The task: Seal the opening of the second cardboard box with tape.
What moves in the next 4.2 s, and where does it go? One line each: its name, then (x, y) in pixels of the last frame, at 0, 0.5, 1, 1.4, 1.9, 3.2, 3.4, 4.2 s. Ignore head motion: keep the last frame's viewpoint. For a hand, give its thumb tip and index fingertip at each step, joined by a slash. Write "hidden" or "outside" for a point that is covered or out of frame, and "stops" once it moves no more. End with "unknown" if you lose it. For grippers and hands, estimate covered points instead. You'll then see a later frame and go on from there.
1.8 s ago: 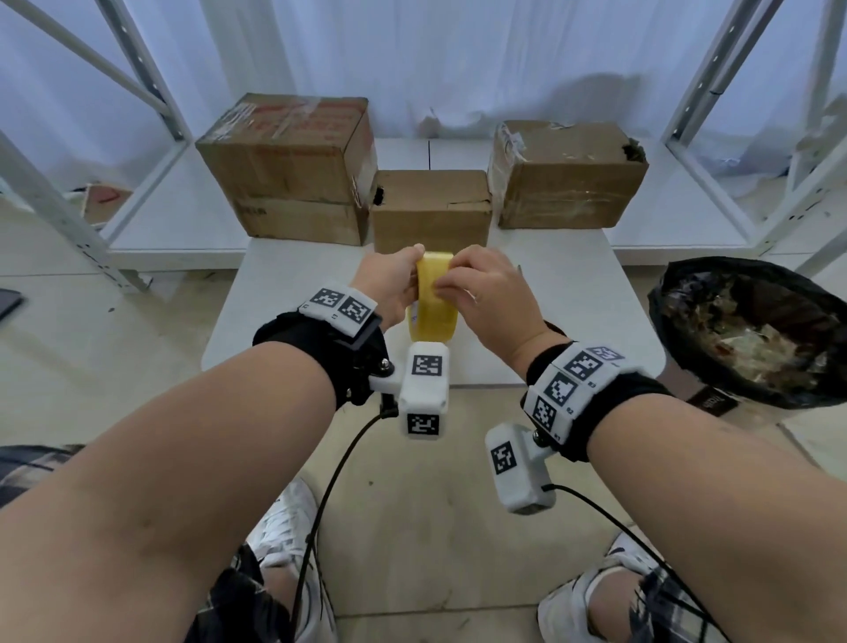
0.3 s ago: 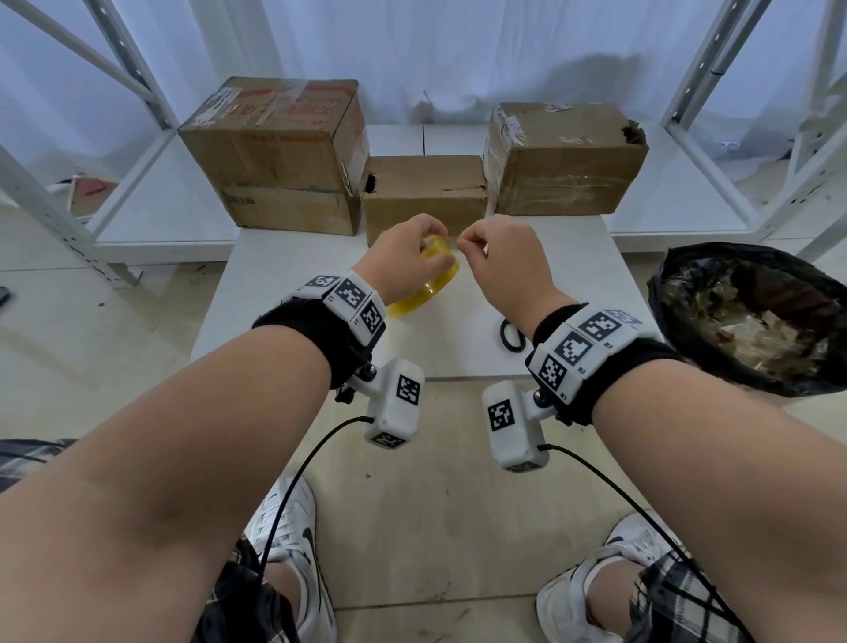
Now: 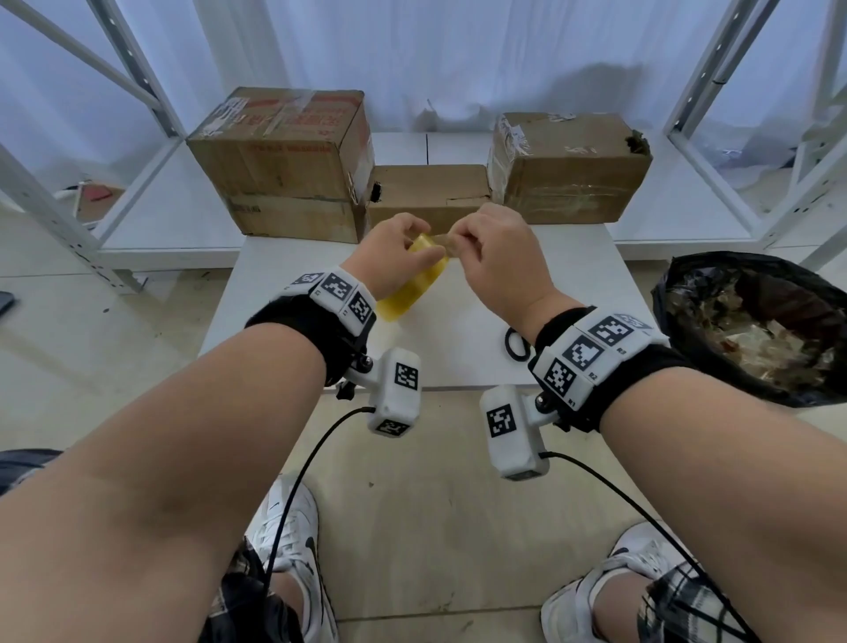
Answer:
yellow tape roll: (412, 281) (428, 297) (427, 315) (425, 305) (411, 311) (424, 317) (425, 314) (430, 323)
clear tape strip: hidden hidden (474, 247) (477, 253) (479, 248) (497, 260) (494, 253) (496, 245)
left hand: (447, 249)/(435, 229) (447, 269)/(451, 233) (461, 297)/(467, 253) (443, 277)/(455, 242) (447, 273)/(456, 234) (460, 280)/(484, 265) (458, 270)/(477, 260) (453, 274)/(482, 262)
right hand: (461, 232)/(457, 245) (479, 230)/(472, 239) (492, 225)/(485, 233) (498, 220)/(489, 225) (513, 207)/(504, 217) (529, 230)/(522, 228) (526, 219)/(520, 220) (523, 210)/(518, 211)

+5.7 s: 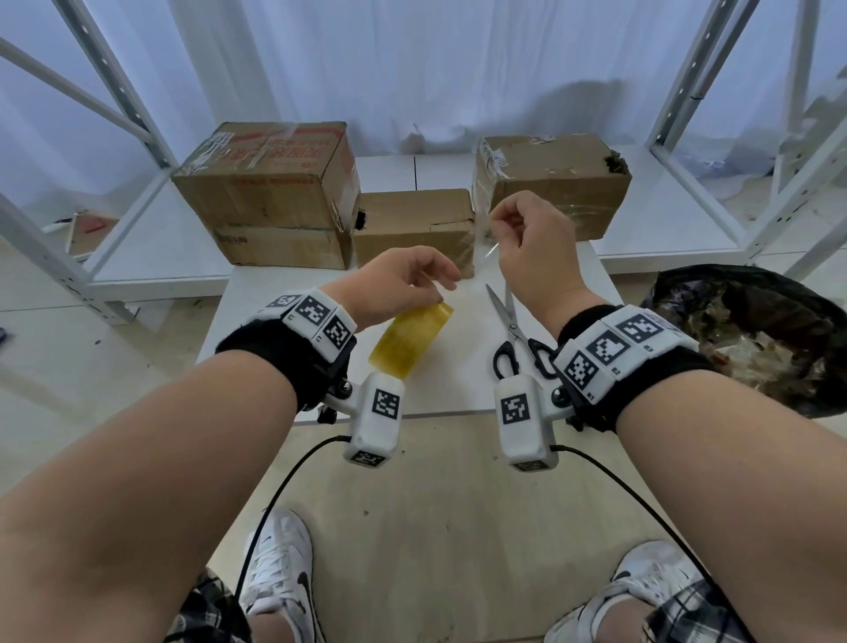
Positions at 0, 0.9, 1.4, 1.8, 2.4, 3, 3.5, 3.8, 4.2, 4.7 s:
yellow tape roll: (410, 338) (429, 359) (431, 361) (439, 357) (436, 356) stops
black-handled scissors: (513, 331) (513, 331) (513, 331) (513, 331) (512, 337) (542, 351) (543, 365) (535, 364) (530, 362) (518, 345)
clear tape strip: (476, 259) (486, 257) (482, 262) (493, 274) (489, 292) (479, 279) (472, 276) (475, 277) stops
left hand: (434, 299)/(457, 282) (460, 306)/(479, 287) (461, 309)/(476, 296) (469, 306)/(491, 289) (464, 304)/(481, 283) (457, 302)/(471, 277) (455, 303)/(465, 276) (452, 302)/(462, 276) (456, 305)/(466, 277) (459, 308)/(470, 281)
right hand: (499, 221)/(491, 221) (507, 222)/(498, 226) (516, 229)/(506, 232) (536, 257)/(538, 223) (506, 365)/(528, 346) (529, 372)/(554, 378) (536, 384)/(546, 386) (532, 386)/(540, 386) (528, 385)/(531, 380) (516, 366)/(523, 360)

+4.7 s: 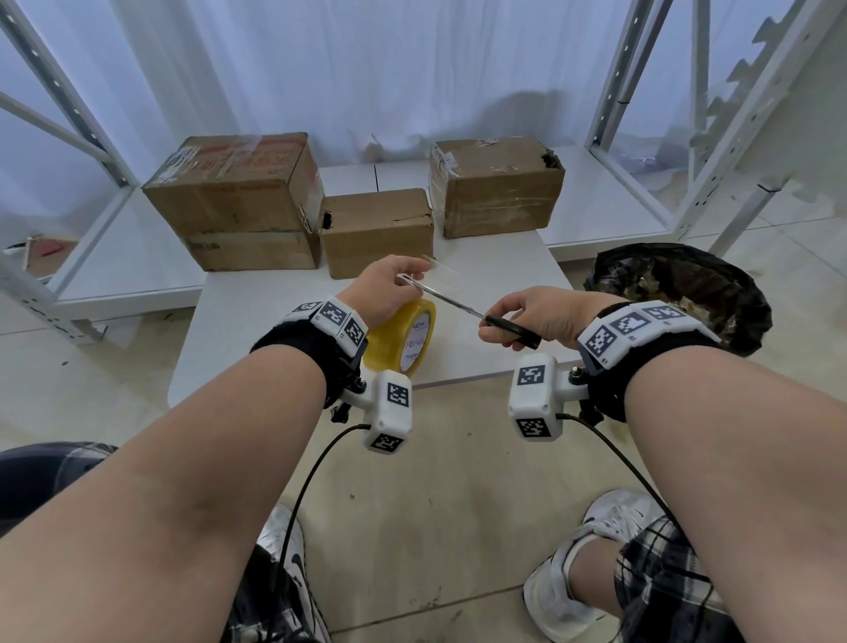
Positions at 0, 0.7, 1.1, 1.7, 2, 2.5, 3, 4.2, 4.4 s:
yellow tape roll: (401, 337) (402, 337) (402, 338) (401, 342) (397, 346) (393, 345) (404, 300) stops
black-handled scissors: (472, 312) (476, 305) (481, 301) (513, 316) (501, 297) stops
clear tape strip: (435, 264) (439, 264) (440, 258) (419, 236) (421, 239) (426, 246) (414, 235) (407, 193) (407, 193)
left hand: (421, 288)/(430, 265) (423, 290)/(432, 267) (424, 292)/(430, 260) (418, 287)/(413, 236) (418, 297)/(416, 239) (419, 304)/(418, 240) (385, 241)/(405, 232) (407, 190)/(407, 200) (400, 179)/(413, 201)
right hand: (473, 332)/(481, 329) (478, 336)/(484, 328) (481, 333)/(490, 326) (522, 327)/(532, 323) (444, 325)/(438, 289) (406, 335)/(409, 301) (416, 337)/(411, 303) (396, 207)/(400, 182) (399, 210)/(402, 182)

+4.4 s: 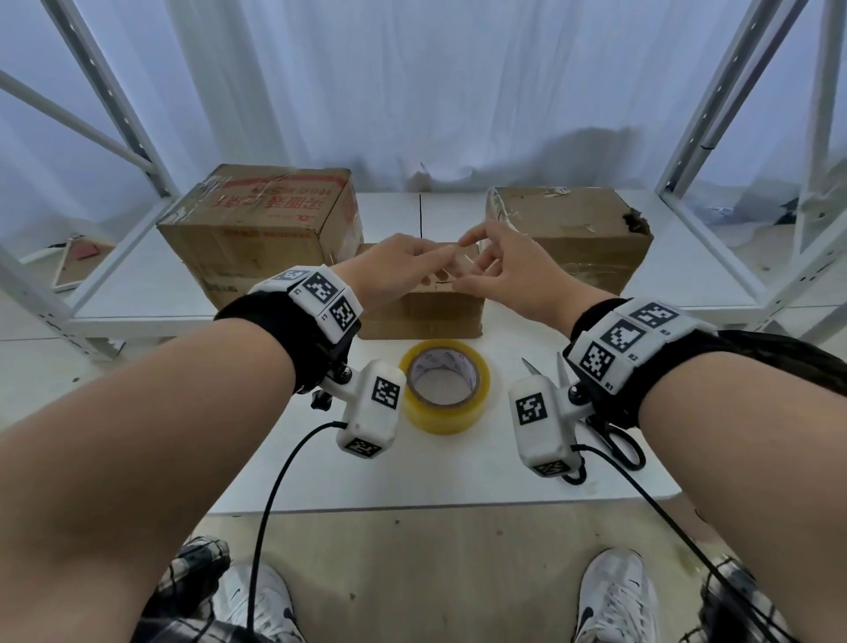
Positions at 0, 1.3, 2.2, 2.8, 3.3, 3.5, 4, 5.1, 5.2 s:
clear tape strip: (461, 262) (452, 324) (432, 321) (438, 316) (449, 290) (451, 284) (511, 230) (503, 209) (501, 212)
left hand: (455, 246)/(467, 273) (451, 303)/(435, 318) (439, 308)/(434, 307) (418, 305)/(422, 302) (436, 294)/(449, 290) (431, 282)/(435, 266) (415, 261)/(408, 267) (448, 305)/(424, 259) (451, 310)/(431, 268)
right hand: (448, 282)/(455, 246) (443, 313)/(454, 316) (425, 325)/(447, 317) (452, 310)/(469, 322) (456, 296)/(466, 292) (472, 279)/(477, 288) (525, 248)/(530, 249) (480, 294)/(506, 202) (477, 302)/(501, 207)

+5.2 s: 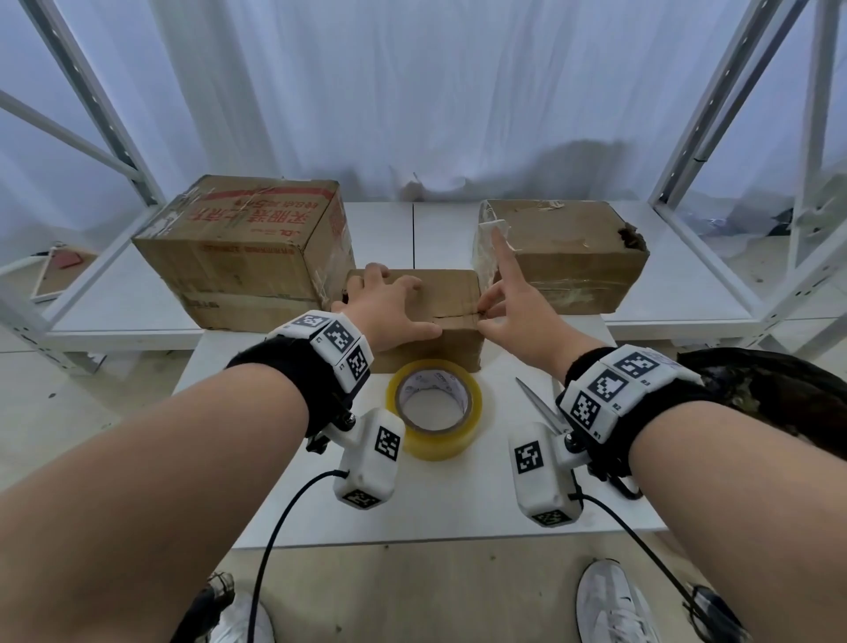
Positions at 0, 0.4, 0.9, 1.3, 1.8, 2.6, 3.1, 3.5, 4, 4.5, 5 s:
clear tape strip: (494, 228) (490, 230) (485, 228) (484, 258) (459, 274) (454, 282) (454, 315) (457, 313) (458, 306) (459, 313) (457, 314)
left hand: (442, 329)/(421, 285) (447, 322)/(445, 311) (446, 319)/(438, 313) (432, 240)/(430, 245) (450, 265)/(441, 271) (436, 278)/(431, 287) (435, 294)/(430, 309) (430, 292)/(426, 312) (433, 290)/(424, 307) (429, 302)/(420, 309) (434, 300)/(413, 310)
right hand: (469, 321)/(494, 224) (468, 321)/(486, 224) (471, 321)/(480, 228) (488, 270)/(486, 252) (465, 271)/(492, 262) (475, 260)/(483, 280) (477, 298)/(486, 310) (485, 287)/(490, 303) (482, 292)/(493, 305) (478, 293)/(489, 313) (474, 296)/(486, 314)

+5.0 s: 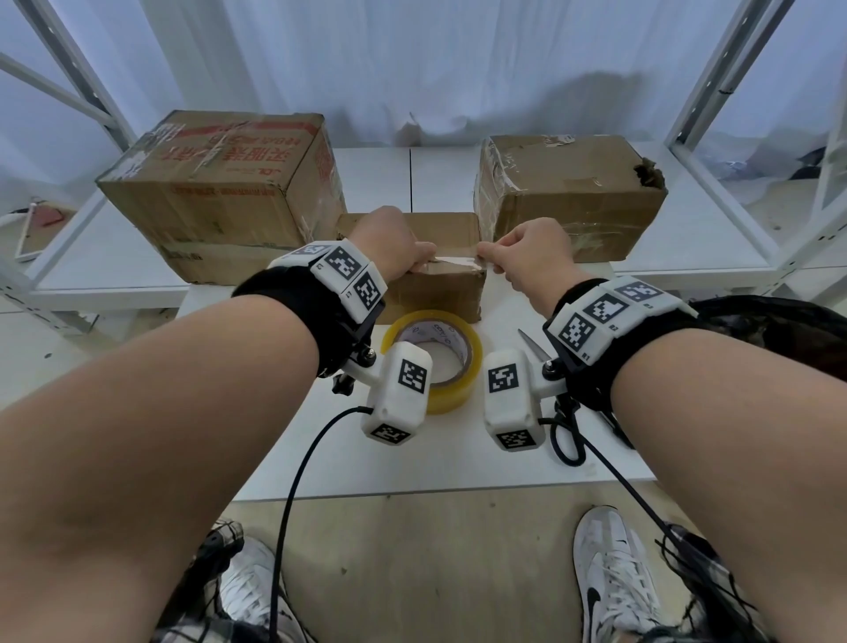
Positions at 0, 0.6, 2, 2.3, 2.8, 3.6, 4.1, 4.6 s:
left hand: (431, 247)/(409, 259) (434, 246)/(412, 254) (425, 278)/(421, 237) (454, 264)/(461, 234) (455, 267)/(459, 236) (423, 276)/(436, 256) (421, 272)/(429, 250) (428, 284)/(418, 261)
right hand: (475, 241)/(488, 261) (476, 239)/(488, 256) (490, 240)/(489, 260) (490, 243)/(488, 257) (481, 251)/(483, 276) (457, 276)/(447, 236) (474, 270)/(464, 241) (480, 284)/(473, 261)

